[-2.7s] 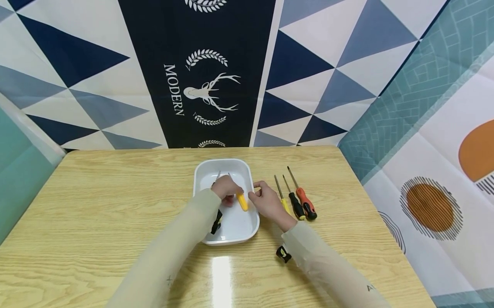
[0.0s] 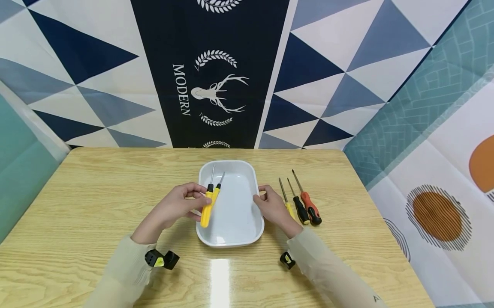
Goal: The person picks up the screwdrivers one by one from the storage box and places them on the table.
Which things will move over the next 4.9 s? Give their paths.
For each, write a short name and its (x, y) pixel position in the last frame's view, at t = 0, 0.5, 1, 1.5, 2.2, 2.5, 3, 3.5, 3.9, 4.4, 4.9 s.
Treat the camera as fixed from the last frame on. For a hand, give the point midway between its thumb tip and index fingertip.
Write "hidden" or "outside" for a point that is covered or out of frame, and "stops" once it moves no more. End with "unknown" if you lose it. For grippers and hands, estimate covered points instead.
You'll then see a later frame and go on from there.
larger yellow screwdriver with black collar: (208, 204) (197, 209) (183, 213) (167, 219) (159, 217) (156, 217) (152, 218) (148, 222) stops
left hand: (218, 199) (206, 202) (193, 204) (182, 211) (171, 211) (168, 212) (163, 213) (161, 214) stops

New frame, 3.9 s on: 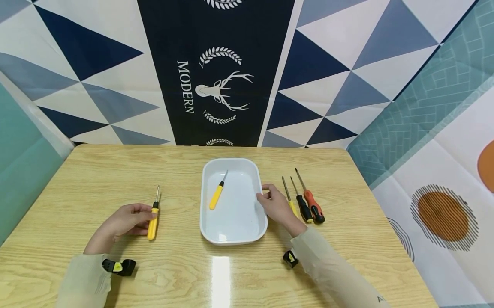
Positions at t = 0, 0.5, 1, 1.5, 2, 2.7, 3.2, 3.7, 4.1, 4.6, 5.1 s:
larger yellow screwdriver with black collar: (154, 219) (154, 219) (152, 219) (151, 220) (150, 220) (144, 221) (148, 219) stops
left hand: (164, 213) (163, 214) (163, 214) (163, 213) (162, 213) (158, 213) (156, 206) (175, 194) (200, 186) (224, 183) (233, 185)

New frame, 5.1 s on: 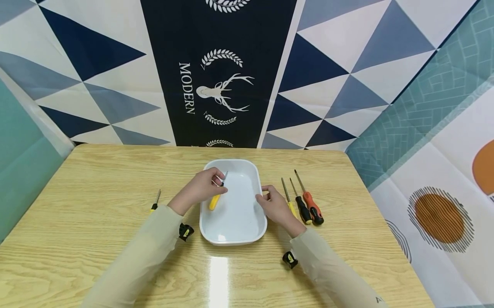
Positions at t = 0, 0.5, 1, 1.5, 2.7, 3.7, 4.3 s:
smaller yellow screwdriver with black collar: (218, 194) (218, 194) (218, 194) (218, 199) (234, 189) (225, 196) (223, 197)
left hand: (233, 185) (237, 187) (235, 187) (230, 196) (241, 190) (233, 197) (230, 197)

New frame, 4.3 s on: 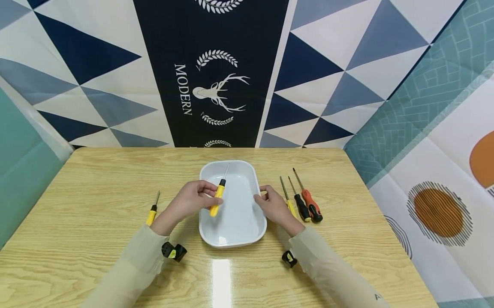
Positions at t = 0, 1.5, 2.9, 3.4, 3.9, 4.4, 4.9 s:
smaller yellow screwdriver with black collar: (218, 195) (191, 197) (166, 211) (165, 215) (167, 216) stops
left hand: (228, 196) (201, 196) (174, 210) (174, 213) (176, 215) stops

